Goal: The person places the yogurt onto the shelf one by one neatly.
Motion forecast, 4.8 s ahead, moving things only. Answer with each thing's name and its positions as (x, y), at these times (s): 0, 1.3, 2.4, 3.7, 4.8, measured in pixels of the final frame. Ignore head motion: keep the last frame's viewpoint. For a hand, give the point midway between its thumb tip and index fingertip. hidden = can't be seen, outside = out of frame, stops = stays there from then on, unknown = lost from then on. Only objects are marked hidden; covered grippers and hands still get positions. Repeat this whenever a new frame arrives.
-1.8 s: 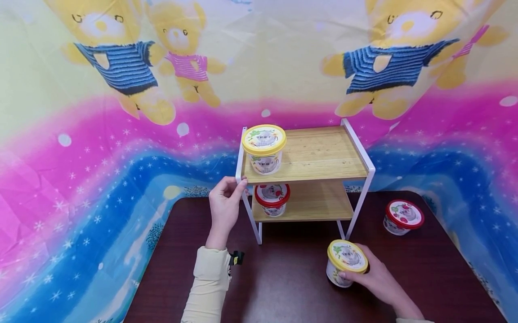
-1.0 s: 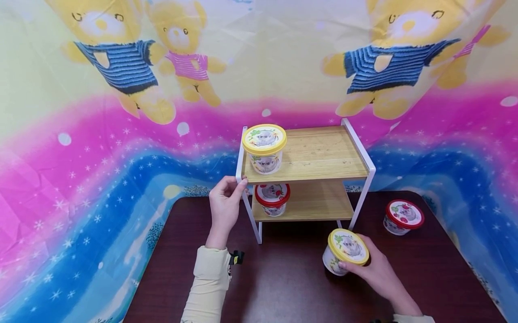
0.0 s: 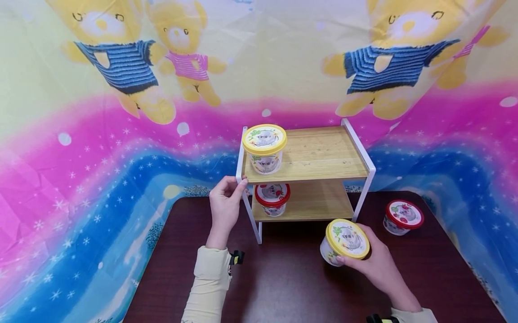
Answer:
yogurt cup with yellow lid: (344, 243) (344, 225) (346, 216) (348, 212) (349, 192)
right hand: (349, 240) (348, 225) (350, 217) (354, 213) (356, 194)

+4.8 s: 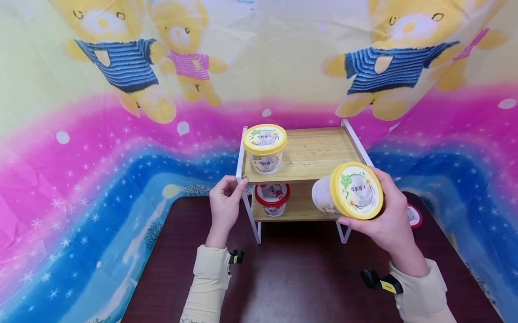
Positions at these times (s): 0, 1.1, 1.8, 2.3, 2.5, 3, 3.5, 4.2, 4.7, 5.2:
yogurt cup with yellow lid: (349, 192) (350, 172) (349, 156) (343, 150) (338, 151) (334, 146) (335, 144) (333, 146) (330, 146) (329, 147)
right hand: (356, 195) (356, 174) (352, 155) (345, 147) (341, 146) (339, 140) (339, 137) (337, 140) stops

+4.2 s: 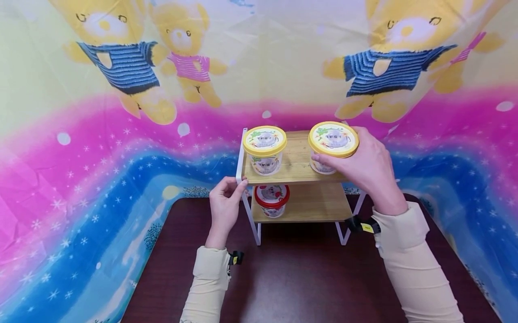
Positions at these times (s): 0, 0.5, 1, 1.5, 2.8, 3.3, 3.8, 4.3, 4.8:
right hand: (336, 141) (335, 140) (335, 141) (338, 136) (359, 148) (370, 156) (382, 162) (394, 169) (407, 173)

